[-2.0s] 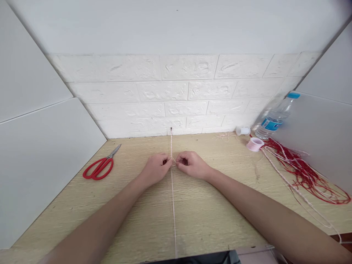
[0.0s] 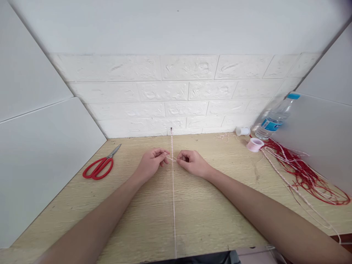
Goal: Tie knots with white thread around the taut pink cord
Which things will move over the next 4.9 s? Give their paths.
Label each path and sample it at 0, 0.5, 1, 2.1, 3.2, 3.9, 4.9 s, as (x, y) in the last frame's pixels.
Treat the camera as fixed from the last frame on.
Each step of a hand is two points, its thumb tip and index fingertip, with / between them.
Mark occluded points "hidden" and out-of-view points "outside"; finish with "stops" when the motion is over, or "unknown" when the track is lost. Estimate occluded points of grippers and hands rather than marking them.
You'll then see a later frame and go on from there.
left hand: (168, 153)/(170, 154) (162, 151)/(161, 158) (152, 147)/(148, 158) (166, 160)/(159, 167) (168, 157)/(162, 165) (165, 158)/(157, 164) (168, 157)/(160, 166)
right hand: (179, 161)/(180, 164) (180, 162)/(179, 164) (180, 163)/(180, 165) (184, 162)/(189, 164) (179, 160)/(181, 163) (179, 159)/(183, 164) (180, 158)/(175, 155)

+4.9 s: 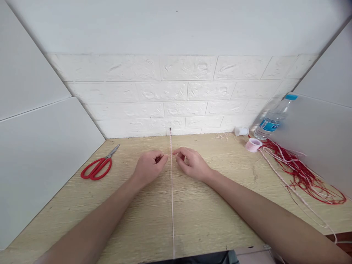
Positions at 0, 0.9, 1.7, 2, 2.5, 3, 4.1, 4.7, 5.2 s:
white thread: (172, 157) (176, 162) (177, 160) (176, 158) (175, 158) (175, 159) (174, 160) stops
left hand: (167, 157)/(159, 166) (176, 170)/(174, 176) (174, 163)/(175, 164) (171, 164)/(173, 164) (170, 163)/(173, 162) (170, 163)/(173, 162) (167, 165)/(171, 164) (168, 163)/(169, 163) (169, 163)/(170, 160)
right hand: (179, 158)/(174, 155) (179, 161)/(174, 158) (183, 163)/(178, 161) (185, 156)/(182, 155) (183, 155)/(182, 156) (181, 158)/(182, 161) (183, 154)/(180, 152) (179, 166)/(175, 163) (179, 164)/(176, 158)

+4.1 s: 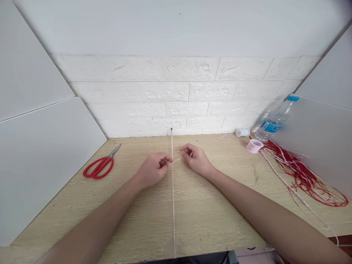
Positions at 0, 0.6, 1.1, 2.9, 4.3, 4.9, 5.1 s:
left hand: (168, 165)/(172, 164) (170, 163)/(170, 163) (170, 163)/(171, 160) (174, 164)/(174, 166) (171, 161)/(170, 164) (164, 156)/(163, 162) (162, 152)/(161, 159)
right hand: (184, 154)/(181, 152) (180, 166)/(176, 163) (180, 164)/(177, 157) (177, 165)/(181, 169) (176, 162)/(176, 166) stops

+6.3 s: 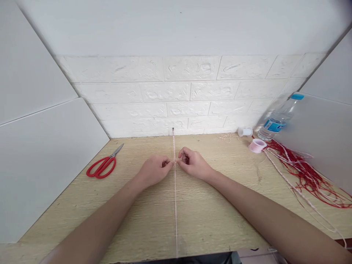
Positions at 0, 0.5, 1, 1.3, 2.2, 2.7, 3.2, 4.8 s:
left hand: (173, 163)/(166, 171) (171, 164)/(162, 170) (169, 163)/(162, 169) (168, 163)/(161, 168) (165, 162)/(158, 166) (167, 155)/(159, 164) (165, 151)/(164, 159) (175, 165)/(176, 166)
right hand: (180, 162)/(180, 160) (181, 162)/(183, 166) (183, 162)/(187, 166) (183, 162)/(187, 165) (184, 161)/(188, 165) (183, 160)/(186, 164) (184, 155)/(181, 153) (195, 151)/(192, 152)

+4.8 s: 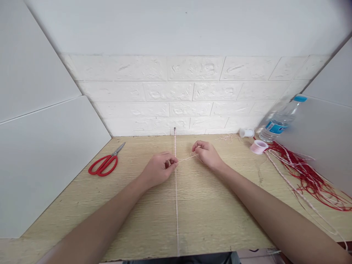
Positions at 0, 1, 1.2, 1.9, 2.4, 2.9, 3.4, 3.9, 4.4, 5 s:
white thread: (183, 159) (180, 160) (180, 161) (178, 162) (179, 163) (179, 159) (179, 164) stops
right hand: (196, 151)/(193, 152) (186, 157)/(188, 158) (186, 158)/(188, 160) (183, 162)/(185, 162) (184, 163)/(187, 164) (185, 154)/(187, 156) (183, 167)/(179, 161) (182, 165)/(181, 164) (185, 169)/(186, 172) (181, 168)/(186, 171)

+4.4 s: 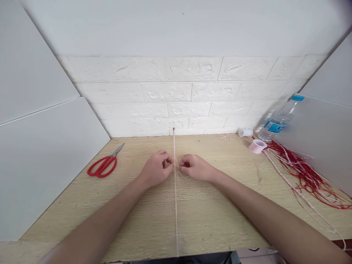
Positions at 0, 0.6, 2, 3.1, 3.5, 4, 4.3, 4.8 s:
left hand: (172, 164)/(173, 166) (173, 163)/(172, 166) (175, 166)/(174, 168) (163, 156)/(160, 162) (168, 161)/(167, 166) (168, 160)/(167, 166) (165, 158)/(165, 163) (164, 156)/(162, 161)
right hand: (184, 169)/(185, 173) (180, 169)/(185, 171) (178, 165)/(179, 167) (179, 163)/(180, 166) (180, 163)/(184, 166) (179, 165)/(184, 168) (181, 165)/(186, 167) (184, 160)/(188, 161)

